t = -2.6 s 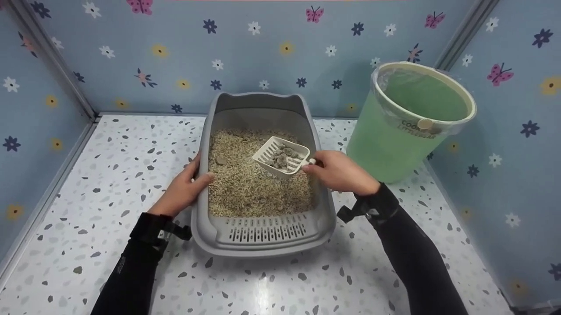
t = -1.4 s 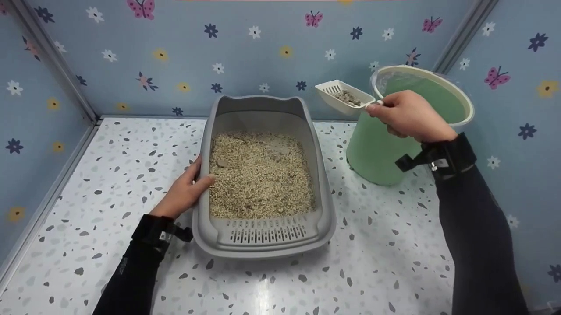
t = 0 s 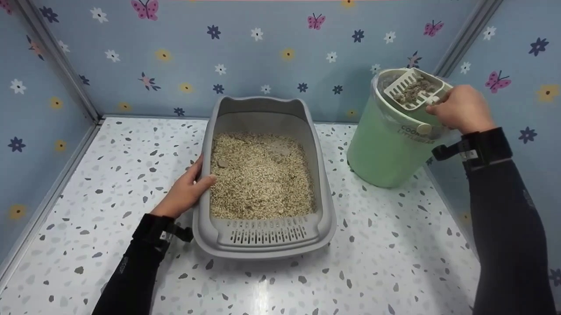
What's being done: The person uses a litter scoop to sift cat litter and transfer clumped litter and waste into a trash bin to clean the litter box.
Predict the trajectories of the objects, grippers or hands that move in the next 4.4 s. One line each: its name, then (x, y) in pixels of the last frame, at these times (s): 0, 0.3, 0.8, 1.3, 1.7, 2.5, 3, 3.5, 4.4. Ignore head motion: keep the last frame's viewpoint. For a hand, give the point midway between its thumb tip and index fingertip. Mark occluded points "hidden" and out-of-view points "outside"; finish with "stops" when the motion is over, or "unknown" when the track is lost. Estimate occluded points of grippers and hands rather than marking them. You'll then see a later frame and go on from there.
white slotted litter scoop: (417, 92) (416, 93) (409, 95) (418, 78) (364, 90) (295, 153) (303, 168) (296, 164) (266, 145)
right hand: (424, 110) (430, 112) (431, 108) (430, 97) (377, 108) (313, 142) (300, 144) (292, 141) (265, 123)

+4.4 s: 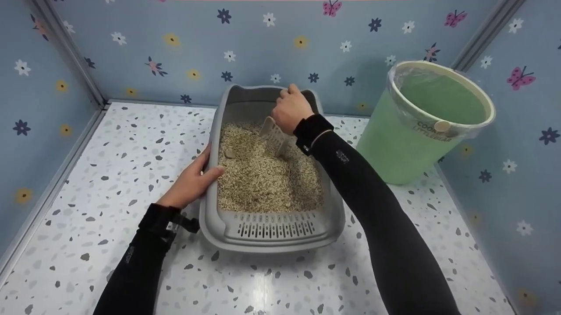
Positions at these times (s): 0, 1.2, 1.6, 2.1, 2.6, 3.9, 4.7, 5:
white slotted litter scoop: (274, 136) (255, 138) (254, 144) (253, 147) (251, 149) (244, 145) stops
right hand: (274, 114) (258, 122) (260, 128) (259, 136) (257, 139) stops

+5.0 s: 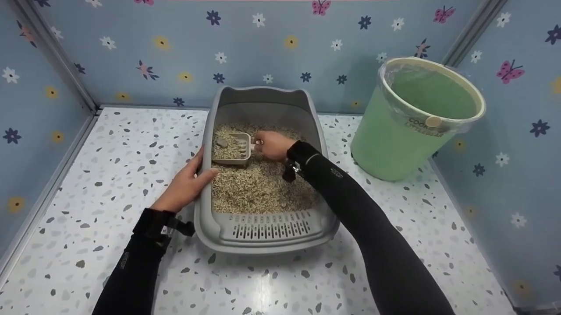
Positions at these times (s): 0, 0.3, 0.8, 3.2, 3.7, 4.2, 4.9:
white slotted litter scoop: (238, 148) (237, 145) (236, 147) hidden hidden (273, 158) (283, 160)
bunch of gray litter clumps: (223, 143) (229, 147) (239, 149) hidden hidden (272, 161) (284, 159)

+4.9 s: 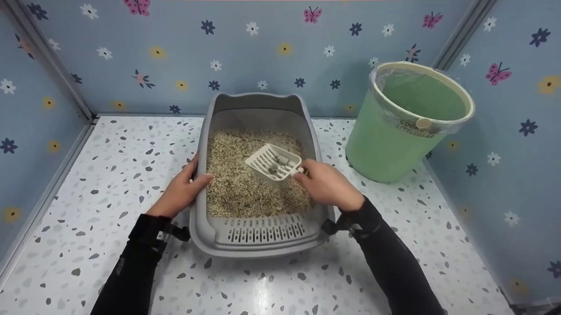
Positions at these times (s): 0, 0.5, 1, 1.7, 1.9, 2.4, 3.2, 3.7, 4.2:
white slotted litter scoop: (277, 164) (270, 160) (275, 160) (326, 120) (343, 108) (397, 79) (414, 89) (412, 86) (387, 71)
bunch of gray litter clumps: (278, 163) (274, 160) (278, 160) (328, 120) (345, 111) (398, 81) (404, 99) hidden hidden
right hand: (287, 169) (281, 171) (286, 171) (337, 131) (355, 121) (404, 95) (430, 107) (428, 104) (399, 93)

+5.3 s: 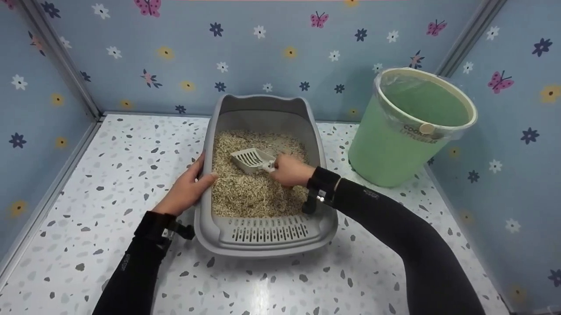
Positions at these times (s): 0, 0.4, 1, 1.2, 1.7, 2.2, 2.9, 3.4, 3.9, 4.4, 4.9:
white slotted litter scoop: (255, 161) (258, 160) (266, 166) stops
gray plastic litter box: (265, 176) (265, 176) (265, 176) (264, 176) (262, 176) (256, 178) (251, 176) (249, 176) (247, 170) (249, 170) (249, 166)
left hand: (206, 156) (206, 156) (206, 156) (200, 162) (201, 181) (180, 178) (168, 165) (171, 196) (160, 167) (169, 197) (162, 178)
right hand: (266, 174) (267, 176) (321, 134) (315, 142) (311, 153) (316, 163) (313, 177) (327, 162) (324, 184) (327, 159) (328, 173)

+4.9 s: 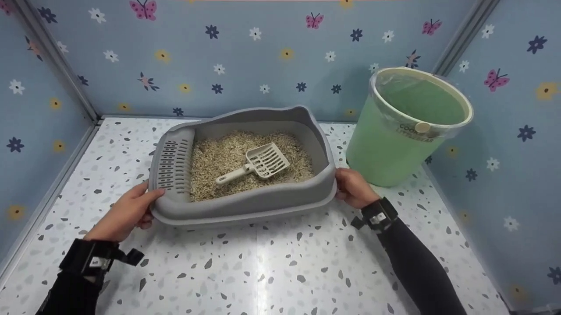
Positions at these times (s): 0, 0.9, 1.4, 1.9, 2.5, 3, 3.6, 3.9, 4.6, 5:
white slotted litter scoop: (259, 164) (259, 164) (259, 164) (259, 164) (259, 164) (259, 164) (259, 164) (259, 164) (259, 164) (258, 176)
gray plastic litter box: (245, 167) (241, 167) (242, 169) (245, 169) (251, 171) (253, 171) (254, 171) stops
left hand: (158, 180) (155, 174) (164, 164) (182, 160) (189, 151) (188, 149) (184, 156) (189, 155) stops
right hand: (325, 173) (319, 171) (318, 176) (310, 192) (293, 216) (292, 221) (316, 177) (317, 183) (255, 149) (238, 159)

